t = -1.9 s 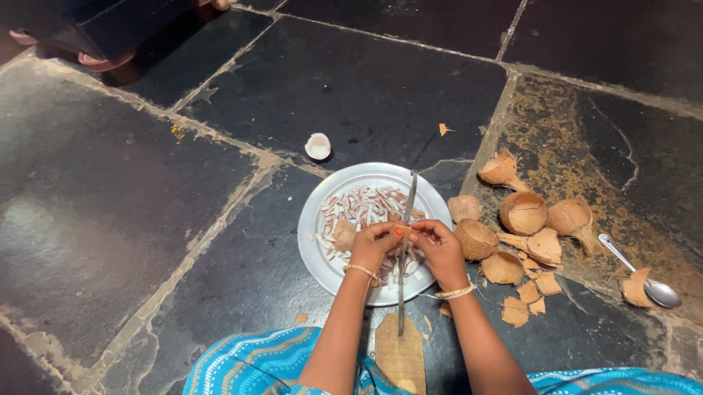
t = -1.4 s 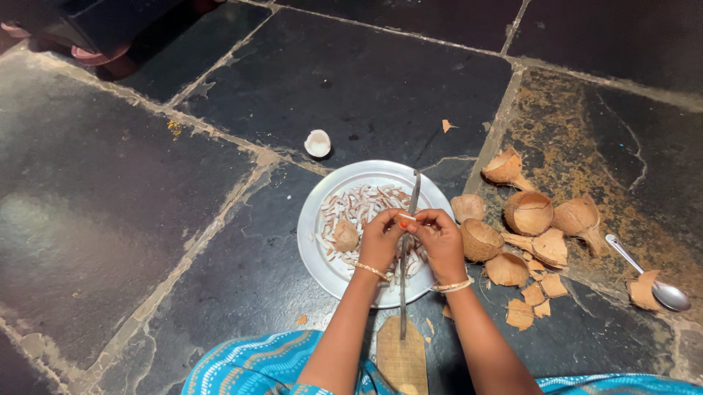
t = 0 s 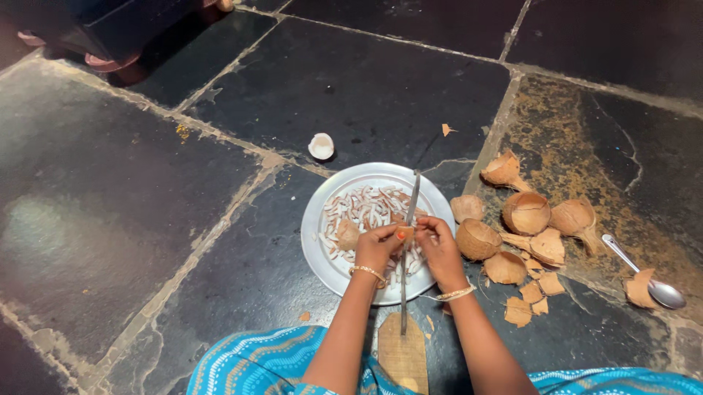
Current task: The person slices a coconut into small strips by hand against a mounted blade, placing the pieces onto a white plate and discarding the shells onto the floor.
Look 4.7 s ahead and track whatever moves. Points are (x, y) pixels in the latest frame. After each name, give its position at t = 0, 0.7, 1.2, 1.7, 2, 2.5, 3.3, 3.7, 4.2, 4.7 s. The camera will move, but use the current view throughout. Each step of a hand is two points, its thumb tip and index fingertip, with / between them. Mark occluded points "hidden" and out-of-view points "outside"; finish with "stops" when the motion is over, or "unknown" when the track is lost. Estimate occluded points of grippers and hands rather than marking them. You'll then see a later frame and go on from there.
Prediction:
left hand: (402, 235)/(403, 228) (405, 223)/(404, 216) (397, 239)/(389, 238) (407, 231)/(409, 224) (409, 226)/(409, 221) (402, 228)/(402, 229) (406, 229)/(404, 224) (406, 226)/(406, 222) (405, 229)/(402, 229) (400, 237)/(399, 241)
right hand: (418, 233)/(419, 223) (411, 226)/(417, 222) (407, 234)/(412, 233) (413, 234)/(415, 225) (411, 226)/(417, 222) (407, 231)/(415, 227) (412, 235)/(415, 223) (410, 230)/(415, 224) (409, 232)/(411, 230) (405, 240)/(409, 240)

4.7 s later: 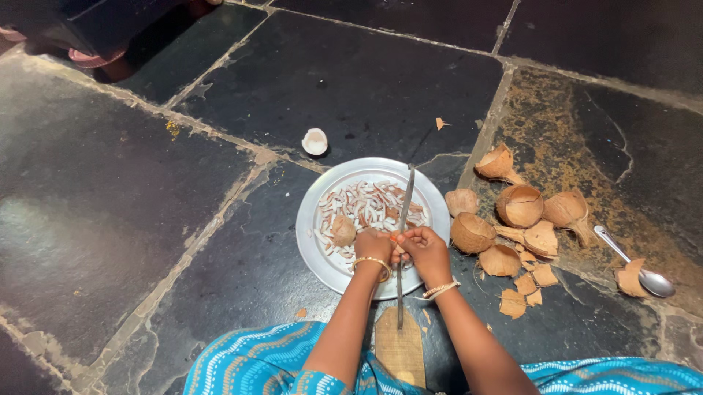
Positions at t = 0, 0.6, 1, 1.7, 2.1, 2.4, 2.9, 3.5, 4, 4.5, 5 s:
small coconut flesh piece: (397, 239) (402, 220) (400, 219) (406, 221) (404, 218) (401, 227) (400, 224) (400, 221) (397, 237) (399, 229) (405, 227)
left hand: (395, 235)/(394, 238) (397, 213)/(394, 210) (395, 217)/(393, 215) (403, 227)/(400, 222) (403, 221)/(400, 219) (400, 225)/(399, 226) (398, 229)/(396, 224) (397, 222)/(398, 220) (393, 239)/(393, 237) (397, 229)/(396, 226) (399, 232)/(399, 226)
right hand: (399, 237)/(404, 237) (401, 226)/(410, 208) (403, 226)/(410, 220) (409, 227)/(411, 217) (408, 221)/(411, 216) (409, 222)/(407, 219) (406, 231)/(405, 227) (405, 225)/(408, 222) (400, 239)/(403, 238) (411, 229)/(410, 229) (417, 223)/(411, 220)

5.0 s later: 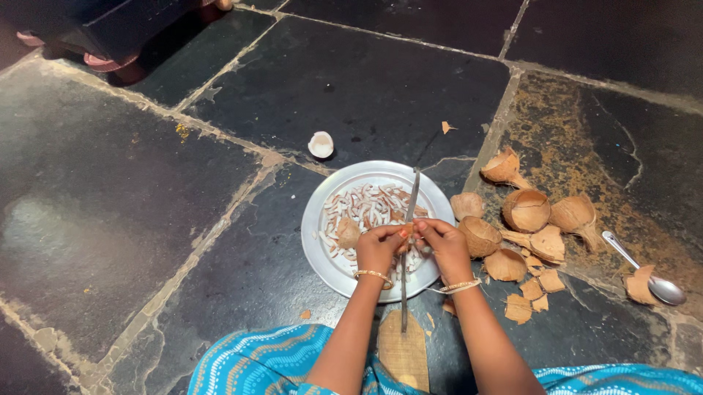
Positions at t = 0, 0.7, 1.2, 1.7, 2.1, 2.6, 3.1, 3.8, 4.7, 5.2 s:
large brown-skinned coconut flesh chunk: (347, 233) (347, 233) (347, 233) (347, 233) (347, 233) (347, 233) (347, 233) (344, 226) (383, 212) (403, 232)
left hand: (403, 233)/(403, 227) (407, 220)/(406, 219) (404, 223)/(403, 223) (402, 224)/(402, 224) (394, 239)/(398, 236) (402, 223)/(401, 222) (403, 225)/(403, 226) (352, 220)/(353, 212) (372, 221)/(378, 214) (393, 232)/(402, 218)
right hand: (420, 224)/(415, 221) (412, 221)/(420, 220) (412, 220)/(417, 221) (415, 219)/(416, 222) (414, 222)/(413, 226) (416, 218)/(415, 213) (414, 218)/(413, 218) (430, 221)/(425, 218) (414, 237)/(406, 234) (422, 228)/(415, 225)

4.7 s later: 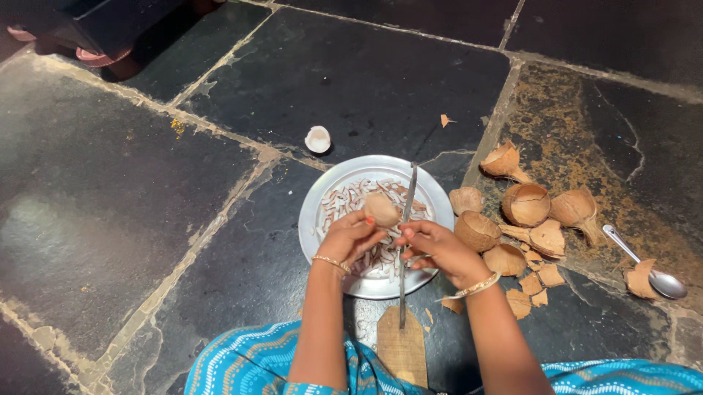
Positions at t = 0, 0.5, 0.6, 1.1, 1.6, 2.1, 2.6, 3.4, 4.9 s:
large brown-skinned coconut flesh chunk: (380, 210) (400, 230) (398, 233) (395, 220) (391, 220) (398, 221) (394, 217) (392, 224) (395, 228)
left hand: (368, 220)/(375, 212) (389, 231)/(399, 216) (400, 235)/(399, 219) (397, 220)/(397, 209) (392, 222)/(396, 209) (398, 221)/(398, 213) (397, 217)/(400, 206) (396, 226)/(395, 215) (395, 229)/(394, 222)
right hand: (411, 236)/(403, 233) (419, 226)/(413, 223) (417, 227)/(411, 224) (408, 225)/(410, 218) (400, 224)/(411, 223) (410, 228)/(410, 219) (402, 222)/(410, 221) (412, 226)/(407, 222) (418, 222)/(413, 222)

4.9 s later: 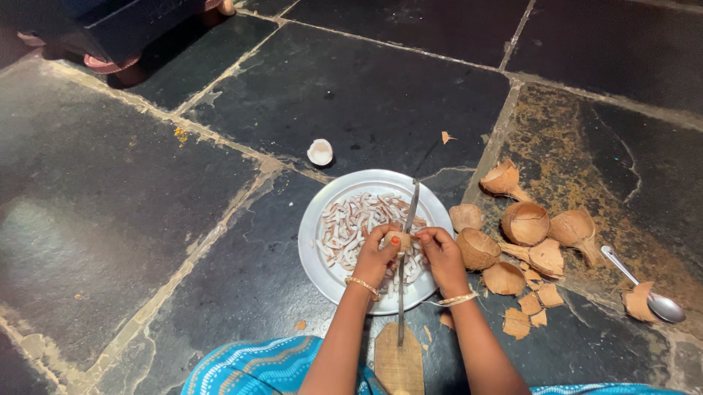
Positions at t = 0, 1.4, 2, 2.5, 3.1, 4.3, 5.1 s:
right hand: (422, 236)/(417, 236) (406, 239)/(411, 235) (412, 240)/(411, 234) (406, 237)/(412, 233) (408, 238)/(412, 231) (412, 235)/(412, 233) (414, 238)/(414, 232)

